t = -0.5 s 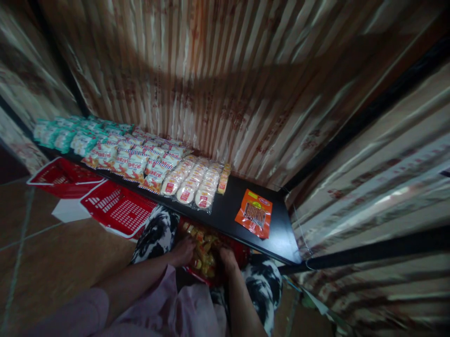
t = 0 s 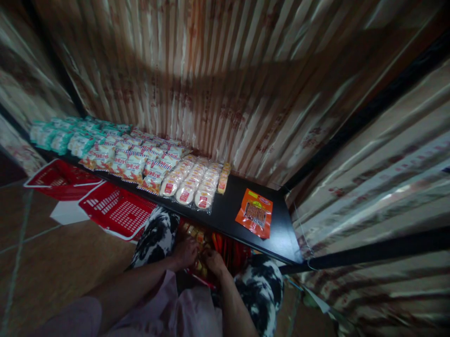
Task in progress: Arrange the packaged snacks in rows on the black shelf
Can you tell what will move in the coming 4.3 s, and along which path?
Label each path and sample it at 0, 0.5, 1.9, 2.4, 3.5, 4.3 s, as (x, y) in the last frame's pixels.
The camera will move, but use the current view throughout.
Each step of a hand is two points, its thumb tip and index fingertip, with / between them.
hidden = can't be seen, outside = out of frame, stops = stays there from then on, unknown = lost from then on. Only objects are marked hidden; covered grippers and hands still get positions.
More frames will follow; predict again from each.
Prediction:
small yellow snack packet: hidden hidden (218, 238) (227, 230) (228, 226) (223, 216)
left hand: (195, 250)/(199, 254) (199, 245)/(206, 244) (213, 223)/(212, 220) (220, 223)/(220, 219) (222, 228)/(220, 224) (220, 222)/(217, 221)
right hand: (204, 255)/(200, 257) (200, 249)/(199, 244) (227, 241)/(220, 239) (233, 240)/(230, 239) (240, 227)/(238, 224) (225, 223)/(226, 221)

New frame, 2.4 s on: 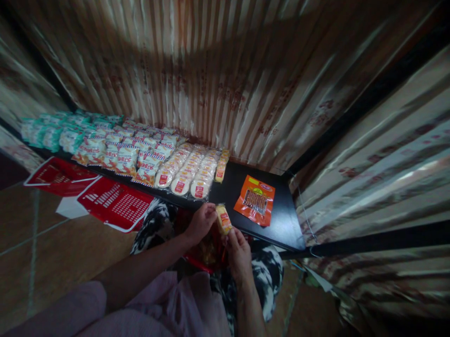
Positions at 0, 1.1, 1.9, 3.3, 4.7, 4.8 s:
small yellow snack packet: (224, 219) (224, 215) (219, 205) (219, 196) (223, 189) (222, 189)
left hand: (216, 213)/(217, 208) (217, 218)/(216, 213) (216, 212)/(214, 210) (219, 202)/(221, 205) (218, 196)/(219, 191) (219, 196)/(219, 190)
right hand: (229, 229)/(227, 227) (236, 216)/(236, 213) (221, 212)/(223, 210) (225, 209)/(222, 206) (223, 197)/(225, 195) (223, 196)/(224, 194)

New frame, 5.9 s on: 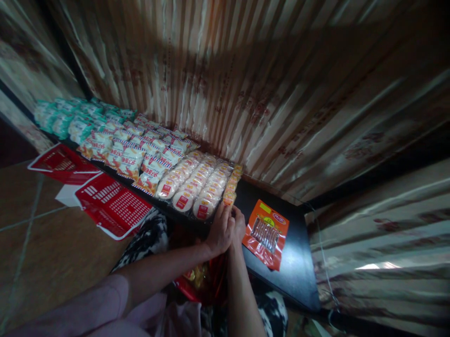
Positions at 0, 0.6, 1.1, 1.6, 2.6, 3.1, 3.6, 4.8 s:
left hand: (231, 218)/(232, 205) (235, 216)/(235, 204) (236, 218)/(237, 206) (234, 221)/(236, 209) (234, 217)/(235, 205) (234, 217)/(236, 206) (236, 232)/(241, 220) (185, 264)/(188, 261)

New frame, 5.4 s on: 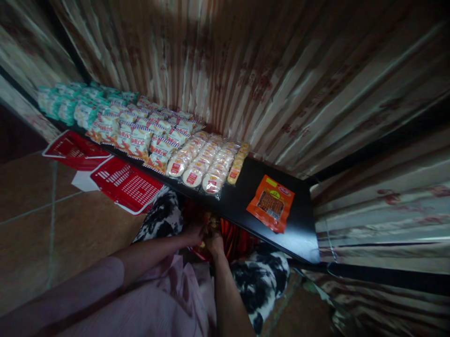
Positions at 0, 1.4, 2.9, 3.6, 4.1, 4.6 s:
small yellow snack packet: hidden (202, 232) (227, 231) (230, 211) (234, 205) (236, 203)
left hand: (204, 232)/(208, 227) (197, 219)/(201, 220) (218, 219)/(219, 209) (226, 215)/(219, 215) (228, 212)/(224, 212) (227, 210)/(230, 209)
right hand: (208, 236)/(205, 228) (208, 229)/(203, 226) (233, 229)/(230, 224) (237, 220)/(241, 211) (234, 215)/(238, 208) (235, 210)/(239, 205)

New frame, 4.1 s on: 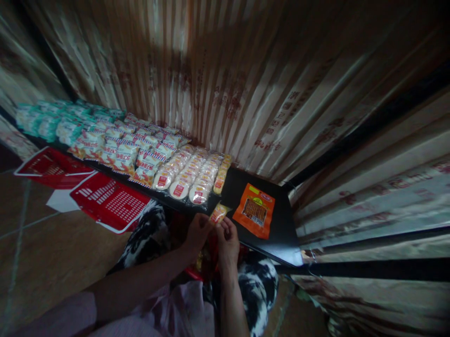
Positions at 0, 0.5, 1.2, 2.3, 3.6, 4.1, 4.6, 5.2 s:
small yellow snack packet: (219, 214) (221, 213) (221, 210) (220, 198) (219, 190) stops
left hand: (213, 222)/(209, 222) (213, 220)/(215, 219) (213, 217)/(217, 212) (218, 209)/(217, 199) (222, 209)/(224, 198) unknown
right hand: (219, 224)/(223, 218) (219, 219)/(223, 215) (220, 215)/(223, 213) (220, 203)/(225, 200) (220, 198)/(225, 191) stops

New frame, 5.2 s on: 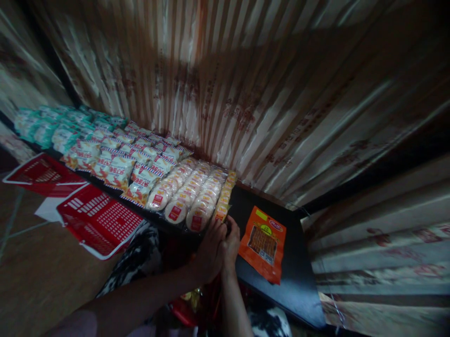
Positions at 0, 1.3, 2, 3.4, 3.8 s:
right hand: (225, 226)/(227, 218) (234, 210)/(233, 203) (241, 207)/(237, 201) (247, 189)/(242, 186) (242, 183)/(235, 179)

